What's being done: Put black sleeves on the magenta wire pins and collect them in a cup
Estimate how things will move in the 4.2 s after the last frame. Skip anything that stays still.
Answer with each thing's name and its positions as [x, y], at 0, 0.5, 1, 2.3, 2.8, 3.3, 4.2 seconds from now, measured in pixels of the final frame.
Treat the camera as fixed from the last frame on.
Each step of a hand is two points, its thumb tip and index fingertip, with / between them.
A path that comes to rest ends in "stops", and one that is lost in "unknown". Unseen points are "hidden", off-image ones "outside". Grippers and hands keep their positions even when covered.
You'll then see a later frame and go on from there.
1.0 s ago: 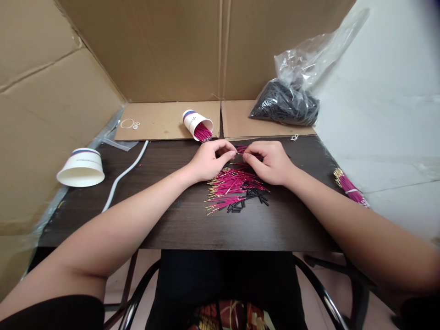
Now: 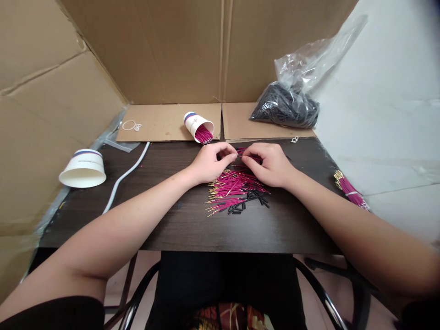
right hand: [245, 158]/[245, 164] [237, 175]/[233, 176] [237, 179]/[235, 185] [245, 157]/[244, 160] [247, 158]/[247, 160] [240, 173]/[240, 177] [231, 188]/[232, 190]

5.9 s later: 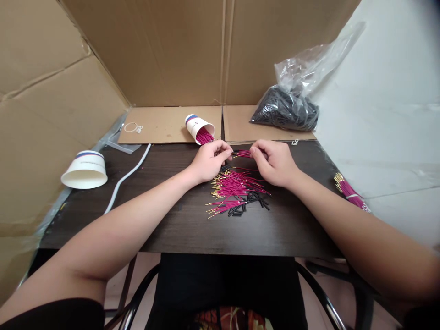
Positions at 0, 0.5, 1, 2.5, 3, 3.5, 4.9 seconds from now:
right hand: [251, 149]/[253, 159] [252, 148]/[255, 159] [252, 148]/[254, 158] [248, 152]/[248, 160] [249, 155]/[250, 163] [241, 174]/[246, 176] [247, 148]/[249, 151]

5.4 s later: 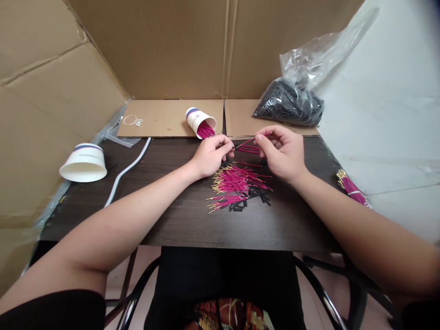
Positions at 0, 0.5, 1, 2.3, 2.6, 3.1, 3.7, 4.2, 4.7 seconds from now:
right hand: [254, 135]/[254, 139] [253, 135]/[251, 136] [248, 143]/[245, 143] [235, 202]/[235, 202] [234, 199]/[237, 202] [240, 171]/[243, 176] [234, 198]/[234, 200] [234, 196]/[236, 200] [237, 182]/[237, 188]

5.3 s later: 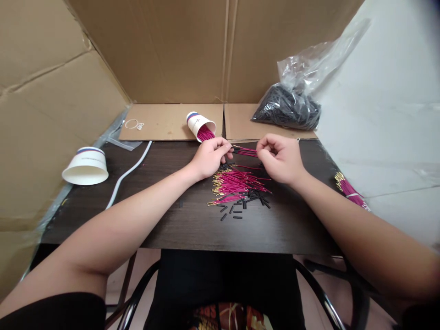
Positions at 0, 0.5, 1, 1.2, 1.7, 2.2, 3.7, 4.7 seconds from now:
magenta wire pin: [246, 149] [247, 149] [247, 150] [246, 150] [245, 150] [249, 149] [241, 166] [240, 167]
left hand: [230, 145]/[231, 152] [231, 145]/[231, 153] [233, 148]/[232, 154] [233, 148]/[232, 155] [235, 149]/[234, 156] [232, 147]/[232, 153] [234, 154]/[235, 153] [235, 159]/[235, 160]
right hand: [259, 154]/[259, 157] [259, 153]/[261, 157] [259, 153]/[260, 158] [258, 154]/[259, 158] [256, 156]/[257, 159] [262, 150]/[263, 156] [254, 170]/[255, 175] [253, 171]/[255, 177]

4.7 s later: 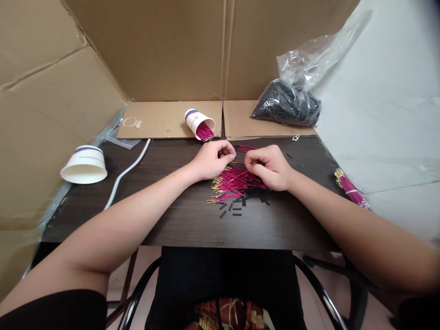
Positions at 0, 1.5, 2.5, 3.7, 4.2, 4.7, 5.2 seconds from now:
magenta wire pin: [239, 164] [289, 118] [293, 116] [247, 143] [245, 146] stops
left hand: [234, 157]/[234, 158] [265, 209]/[276, 199] [308, 194]/[302, 193] [233, 149]/[231, 147] [233, 151]/[233, 149] stops
right hand: [252, 169]/[254, 175] [288, 104]/[295, 123] [301, 100]/[300, 122] [256, 141]/[257, 150] [253, 146]/[256, 152] [251, 145]/[255, 151] [250, 145]/[254, 151]

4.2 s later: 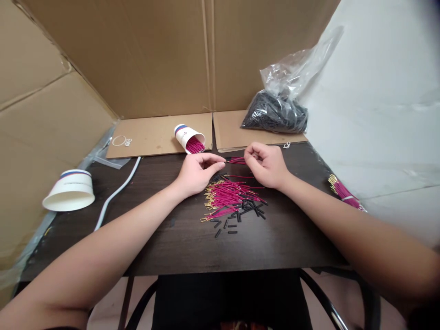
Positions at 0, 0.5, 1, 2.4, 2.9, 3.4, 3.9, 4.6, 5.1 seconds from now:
magenta wire pin: [236, 161] [236, 163] [235, 163] [236, 152] [237, 159] [240, 160] [240, 160] [240, 160] hidden
small black sleeve: [225, 162] [227, 163] [226, 164] [224, 152] [227, 158] hidden hidden hidden hidden
left hand: [226, 165]/[225, 162] [226, 166]/[227, 164] [226, 166]/[227, 164] [224, 169]/[221, 155] [222, 171]/[221, 171] [222, 172]/[222, 172] [222, 173]/[223, 173] [221, 171]/[224, 172] [232, 176]/[233, 175]
right hand: [245, 159]/[249, 164] [243, 157]/[247, 164] [241, 158]/[246, 163] [247, 152]/[249, 157] [244, 157]/[243, 159] [249, 159]/[248, 159] [277, 153]/[276, 152] [276, 165]/[281, 167] [233, 177]/[239, 174]

